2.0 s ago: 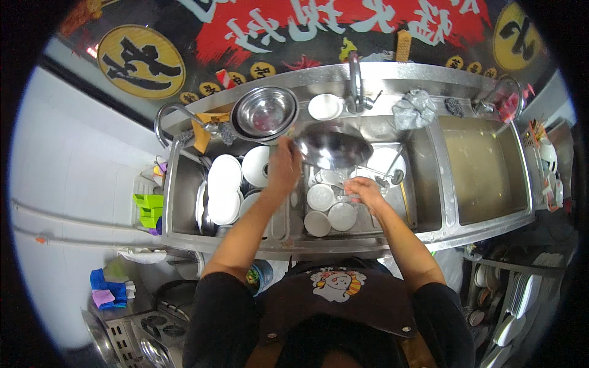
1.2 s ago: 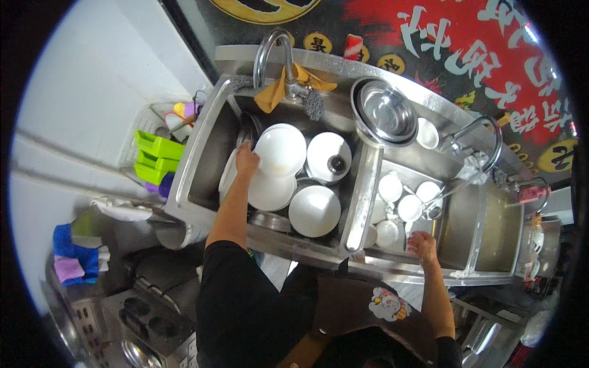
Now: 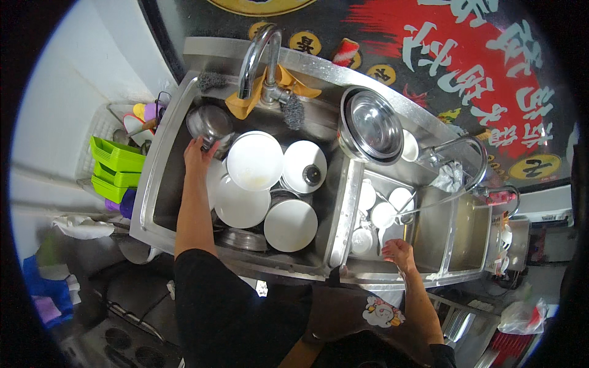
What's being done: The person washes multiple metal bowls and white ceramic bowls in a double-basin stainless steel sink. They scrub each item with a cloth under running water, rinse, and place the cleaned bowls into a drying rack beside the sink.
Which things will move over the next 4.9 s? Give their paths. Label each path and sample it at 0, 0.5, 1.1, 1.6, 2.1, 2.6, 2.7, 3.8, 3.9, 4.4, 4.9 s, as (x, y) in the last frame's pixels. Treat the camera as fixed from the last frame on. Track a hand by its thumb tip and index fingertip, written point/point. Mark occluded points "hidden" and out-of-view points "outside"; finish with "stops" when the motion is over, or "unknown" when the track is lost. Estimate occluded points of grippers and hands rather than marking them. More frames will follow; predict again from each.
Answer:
stainless steel bowl: (210, 126) (250, 146) (406, 226) (410, 218) (433, 210) (405, 209) (413, 207) (438, 210) (434, 212) (424, 227) (417, 209)
left hand: (201, 136)/(202, 134) (224, 159)/(227, 164) (400, 223)/(397, 226) (406, 214)/(400, 213) (421, 196)/(419, 202) (392, 185)/(389, 185) (408, 197)/(396, 184) (434, 219)/(437, 206) (426, 204)/(423, 195) (429, 204)/(426, 201) (409, 195)/(413, 197)
right hand: (390, 242)/(387, 244) (385, 245)/(380, 245) (421, 230)/(403, 229) (425, 224)/(418, 220) (430, 213)/(436, 200) (427, 211)/(416, 207) (432, 211)/(421, 206) (451, 211)/(441, 204) (452, 213)/(441, 207) (442, 215)/(426, 220) (433, 209)/(429, 207)

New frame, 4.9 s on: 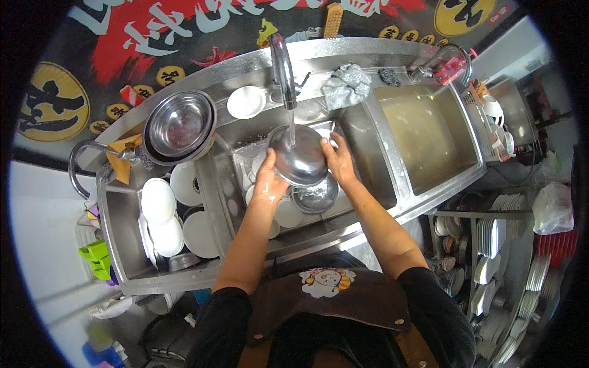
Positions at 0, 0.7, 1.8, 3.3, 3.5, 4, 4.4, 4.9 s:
stainless steel bowl: (299, 155) (304, 153) (304, 160) (291, 140) (298, 153) (298, 177) (300, 158) (301, 158)
left hand: (271, 149)/(287, 145) (304, 158)/(307, 161) (294, 166)/(287, 164) (284, 170)/(266, 143) (282, 172)/(276, 146) (279, 178)/(280, 152) (285, 166)/(287, 162) (275, 159)/(280, 158)
right hand: (322, 140)/(327, 138) (314, 122)/(297, 130) (330, 172)/(330, 148) (289, 162)/(297, 164) (309, 149)/(318, 153) (293, 158)/(298, 147) (295, 167)/(300, 149) (284, 169)/(285, 157)

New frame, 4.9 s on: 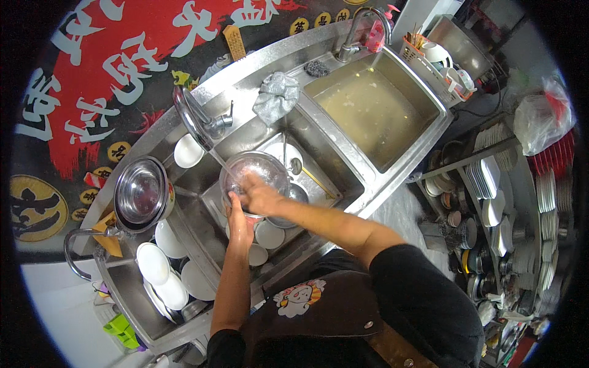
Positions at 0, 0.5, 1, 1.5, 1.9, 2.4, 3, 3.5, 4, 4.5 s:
stainless steel bowl: (254, 183) (241, 186) (260, 216) (253, 169) (237, 191) (239, 179) (267, 200) (246, 199) (136, 195) (133, 199)
stainless steel bowl: (290, 204) (290, 204) (290, 204) (290, 204) (290, 204) (290, 204) (290, 204) (290, 204) (286, 205) (267, 202)
left hand: (228, 194)/(236, 190) (241, 202)/(244, 198) (275, 186)/(264, 172) (268, 193)/(257, 186) (225, 217)/(218, 194) (236, 202)/(230, 192) (261, 181)/(256, 179) (226, 217)/(216, 203) (135, 221)/(144, 222) (286, 226)/(282, 211)
right hand: (242, 199)/(240, 187) (266, 173)/(265, 156) (281, 197)/(277, 190) (273, 185)/(270, 181) (250, 177)/(246, 169) (261, 171)/(263, 169) (290, 184)/(290, 183) (266, 207)/(271, 199) (301, 189)/(305, 187) (290, 195)/(296, 197)

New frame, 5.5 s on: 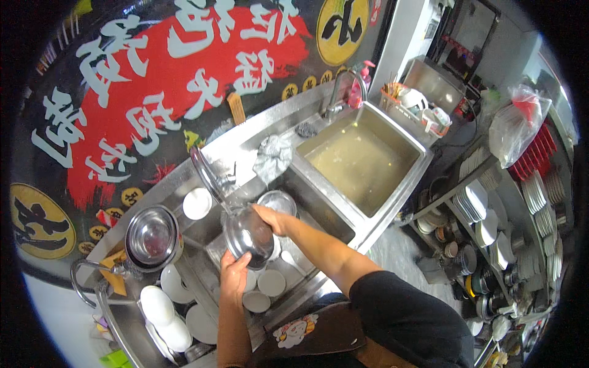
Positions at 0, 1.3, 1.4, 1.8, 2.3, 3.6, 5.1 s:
stainless steel bowl: (248, 236) (259, 224) (261, 226) (258, 233) (259, 230) (254, 232) (256, 243)
left hand: (250, 252)/(247, 237) (269, 240)/(260, 227) (252, 241)/(245, 230) (246, 226)/(242, 219) (238, 241)/(256, 240) (263, 256)/(255, 251) (237, 268)/(229, 247)
right hand: (250, 208)/(247, 220) (281, 200)/(269, 208) (282, 201)/(269, 209) (264, 213)/(259, 226) (268, 208)/(267, 218) (274, 238)/(276, 231) (256, 236)/(253, 236)

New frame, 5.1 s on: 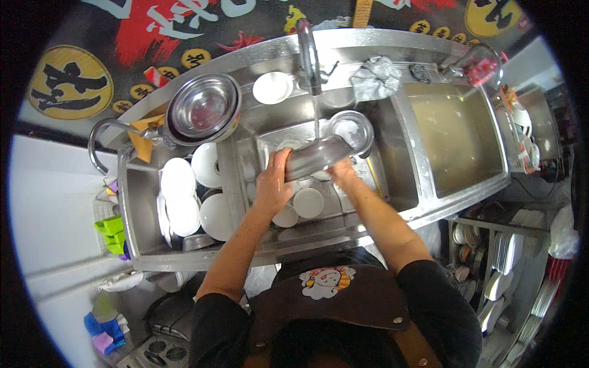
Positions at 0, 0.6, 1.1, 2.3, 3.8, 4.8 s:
stainless steel bowl: (318, 157) (206, 104) stops
stainless steel bowl: (351, 132) (350, 133) (328, 144) (329, 146) (328, 139) (323, 168)
left hand: (284, 177)/(288, 150) (187, 134)/(180, 139) (285, 186)/(284, 174) (298, 132)/(312, 131) (309, 159)/(321, 159) (318, 156)/(312, 156)
right hand: (320, 149)/(316, 148) (356, 160)/(355, 148) (330, 147)/(330, 151) (353, 134)/(337, 139) (350, 118)/(331, 118) (348, 173)/(347, 158)

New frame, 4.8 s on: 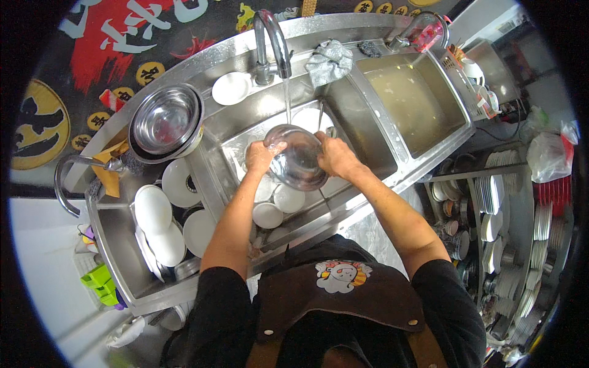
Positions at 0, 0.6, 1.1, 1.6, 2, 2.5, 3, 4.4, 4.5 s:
stainless steel bowl: (296, 157) (298, 123) (284, 127) (233, 110) (275, 115) (317, 131) (279, 113) (212, 84) (180, 96)
shallow steel bowl: (187, 269) (187, 269) (187, 269) (187, 269) (187, 269) (187, 269) (187, 269) (165, 282) (159, 273)
left hand: (287, 147)/(281, 149) (293, 144)/(293, 141) (254, 154)/(248, 142) (188, 127)/(186, 136) (207, 173)/(209, 170) (224, 199)/(227, 198) (174, 262)/(171, 257) (180, 289)/(184, 273) (161, 280)/(164, 265)
right hand: (323, 154)/(317, 140) (316, 142)/(315, 135) (305, 115)/(299, 108) (266, 88)/(271, 89) (297, 113)/(303, 120) (338, 130)/(338, 140) (298, 125)/(297, 130) (242, 91)/(252, 74) (201, 99)/(214, 99)

